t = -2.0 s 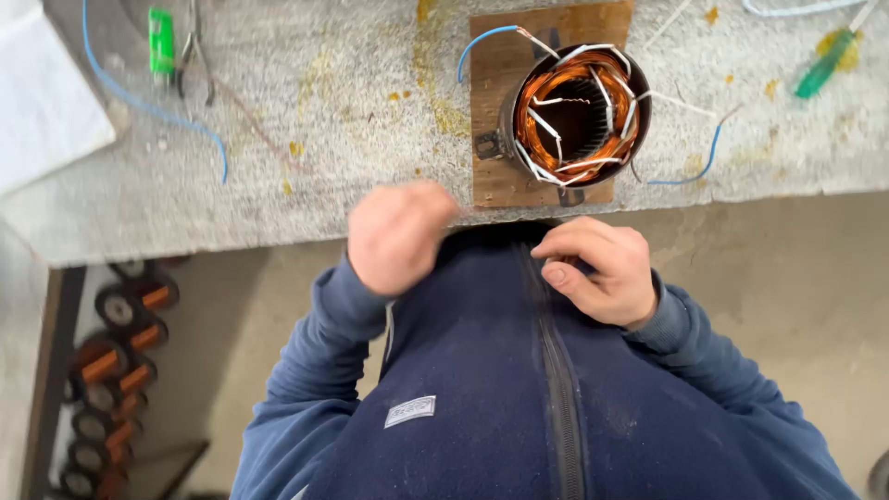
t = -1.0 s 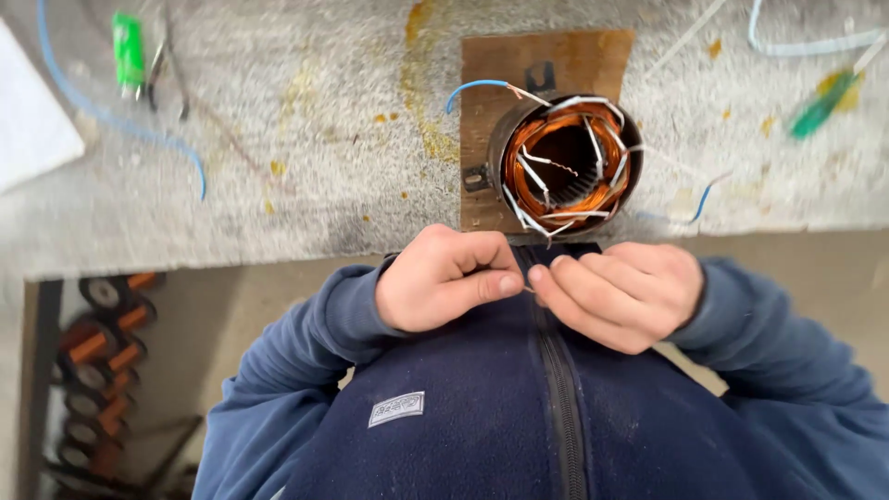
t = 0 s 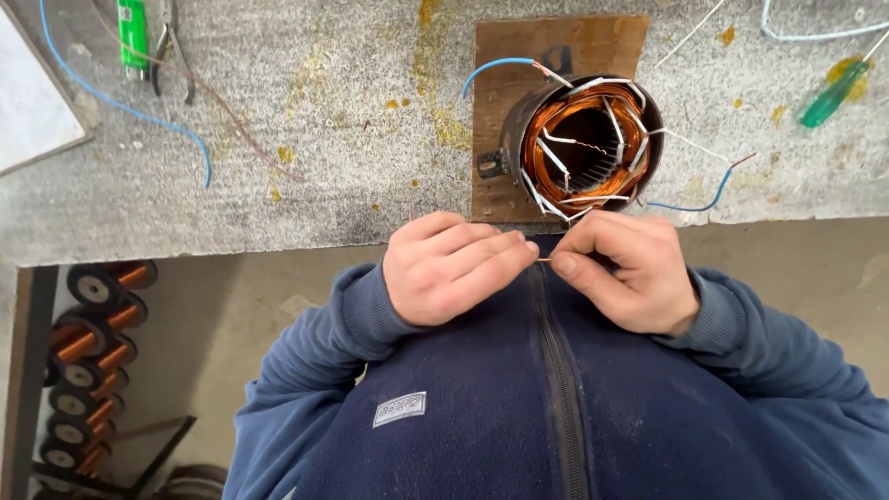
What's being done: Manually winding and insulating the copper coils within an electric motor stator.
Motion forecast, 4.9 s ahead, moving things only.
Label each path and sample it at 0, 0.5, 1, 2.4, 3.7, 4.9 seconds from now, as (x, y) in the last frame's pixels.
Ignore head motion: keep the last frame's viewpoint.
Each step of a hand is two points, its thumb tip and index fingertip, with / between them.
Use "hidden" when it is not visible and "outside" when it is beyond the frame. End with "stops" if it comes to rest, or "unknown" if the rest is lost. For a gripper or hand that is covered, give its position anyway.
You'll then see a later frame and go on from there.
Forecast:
short brown lead wire: (542, 260) (554, 158) (550, 169) (551, 179) (562, 188) (568, 192)
left hand: (504, 268)/(532, 245) (530, 171)/(536, 146) (526, 183)/(541, 162) (515, 195)/(541, 166) (522, 189)/(545, 176) (532, 196)/(555, 179)
right hand: (559, 260)/(566, 259) (593, 180)/(616, 147) (558, 171)/(562, 152) (565, 182)/(567, 177) (588, 195)/(592, 197) (601, 200)/(594, 173)

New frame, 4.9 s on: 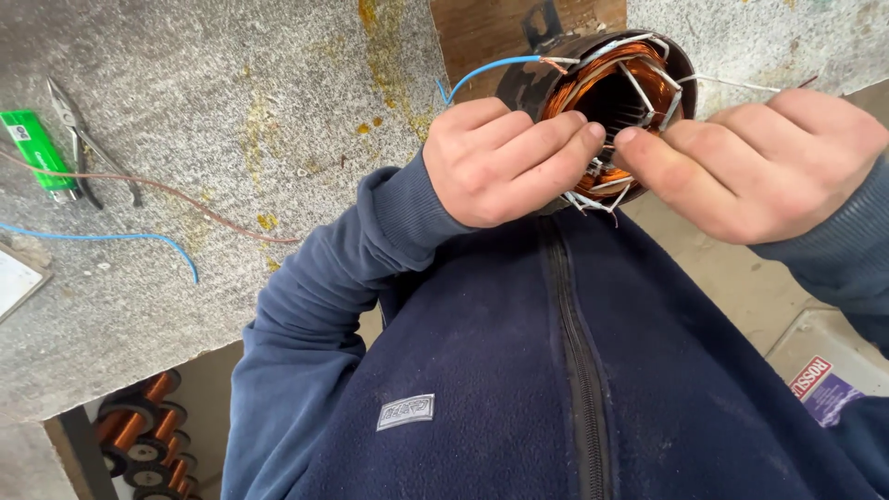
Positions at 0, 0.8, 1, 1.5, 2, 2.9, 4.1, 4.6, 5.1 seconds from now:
short brown lead wire: (608, 142) (606, 145) (605, 147) (602, 141) (602, 142) (610, 151) (611, 168) (605, 174) (609, 163)
left hand: (559, 145)/(596, 124) (559, 147)/(595, 126) (562, 148)/(595, 128) (558, 144)/(589, 119) (552, 141)/(587, 118) (554, 152)/(588, 131) (557, 162)/(590, 149) stops
right hand: (650, 152)/(646, 116) (652, 151)/(621, 121) (650, 151)/(631, 126) (641, 159)/(662, 93) (632, 145)/(641, 125) (644, 139)/(643, 147) (648, 164)/(638, 183) (661, 167)/(633, 147) (638, 152)/(643, 151)

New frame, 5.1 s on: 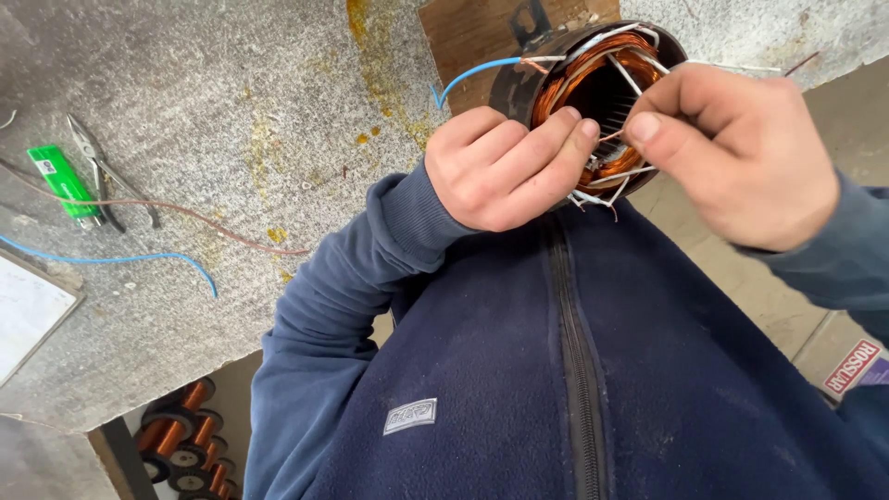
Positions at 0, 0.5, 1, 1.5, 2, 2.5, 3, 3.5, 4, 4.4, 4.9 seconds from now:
copper-wound stator with blue leads: (601, 111) (601, 111) (601, 111) (601, 111) (601, 111) (601, 111) (601, 111) (601, 111) (702, 5) (709, 8) (720, 13)
short brown lead wire: (608, 136) (607, 155) (601, 170) (618, 72) outside outside outside outside outside outside outside
left hand: (549, 142)/(590, 119) (552, 150)/(593, 130) (559, 165)/(582, 148) (648, 130)/(679, 67) outside outside (562, 52)/(572, 17) (500, 106)/(498, 110) outside outside (600, 8)/outside
right hand: (642, 124)/(648, 123) (651, 133)/(630, 113) (623, 195)/(638, 174) outside (881, 26)/outside outside (744, 89)/(775, 67) (743, 109)/(771, 93) (703, 121)/(715, 100) (691, 126)/(693, 111) (692, 137)/(690, 122)

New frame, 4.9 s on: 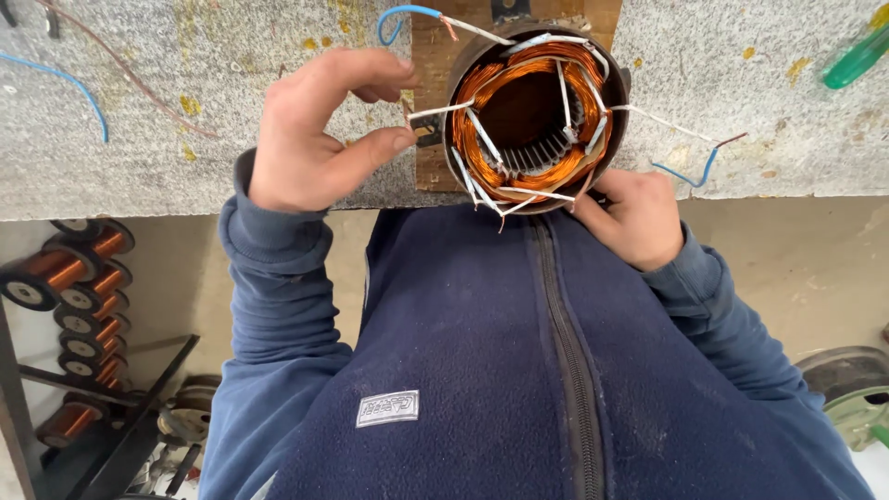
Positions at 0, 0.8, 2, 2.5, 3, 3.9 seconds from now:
copper-wound stator with blue leads: (535, 117) (515, 104) outside stops
left hand: (402, 130)/(395, 59) (432, 159)/(430, 39) outside outside outside outside
right hand: (573, 199)/(574, 183) (522, 194)/(515, 174) (496, 268)/(488, 241) (506, 381)/(482, 352) (524, 259)/(499, 245) (482, 160)/(471, 151)

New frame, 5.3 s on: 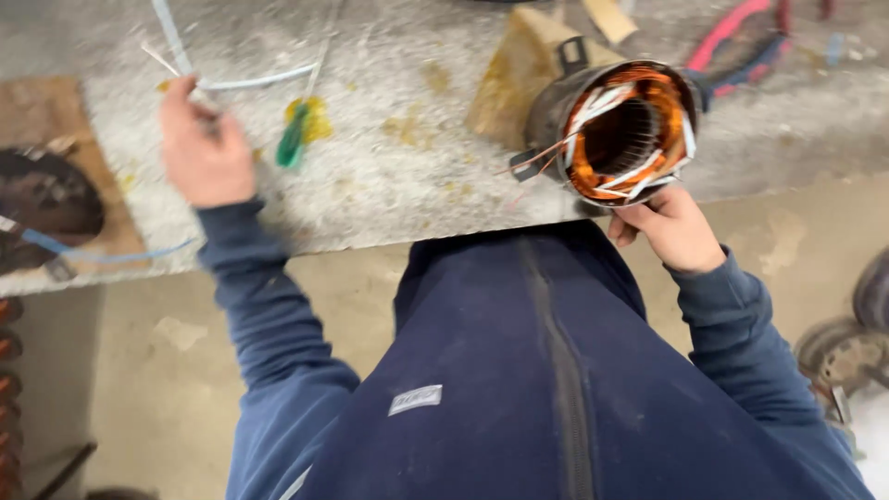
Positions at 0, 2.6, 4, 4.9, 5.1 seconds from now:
copper-wound stator with bare leads: (622, 133) (589, 167) stops
thin white insulating sleeve: (167, 64) (217, 106) stops
left hand: (225, 120)/(190, 79) (214, 141)/(187, 121) (629, 66)/(641, 64) outside (294, 88)/(316, 85)

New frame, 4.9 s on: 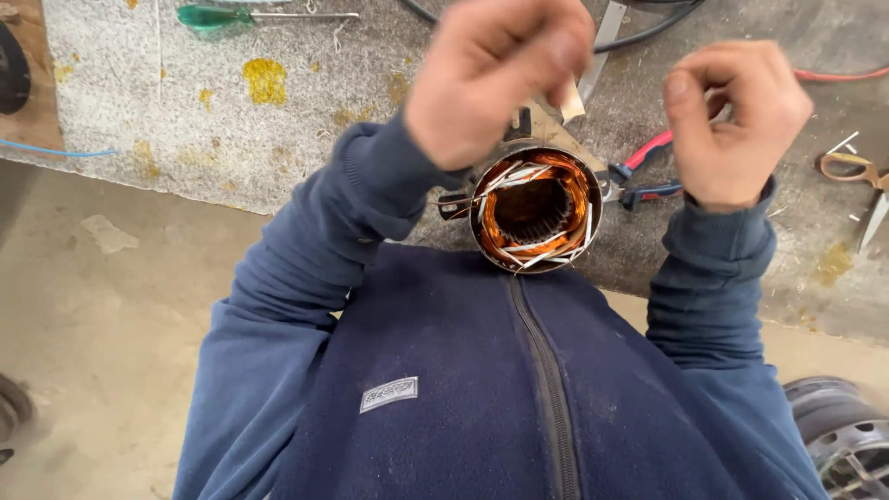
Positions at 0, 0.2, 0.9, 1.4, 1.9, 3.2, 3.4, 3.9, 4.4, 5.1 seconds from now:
left hand: (548, 34)/(561, 50) (282, 65)/(307, 69) (436, 228)/(439, 218) (425, 229)/(434, 203) (440, 205)/(437, 203) (418, 247)/(387, 256) (283, 266)/(282, 282) (478, 234)/(454, 230) (407, 241)/(394, 249) (477, 244)/(480, 238)
right hand: (694, 71)/(699, 76) (691, 130)/(693, 132) (627, 239)/(639, 240) (604, 252)/(616, 241) (602, 251)/(610, 245) (584, 250)/(583, 243) (584, 249)/(584, 244) (582, 255)/(581, 245) (580, 252)/(581, 245) (592, 246)/(603, 231)

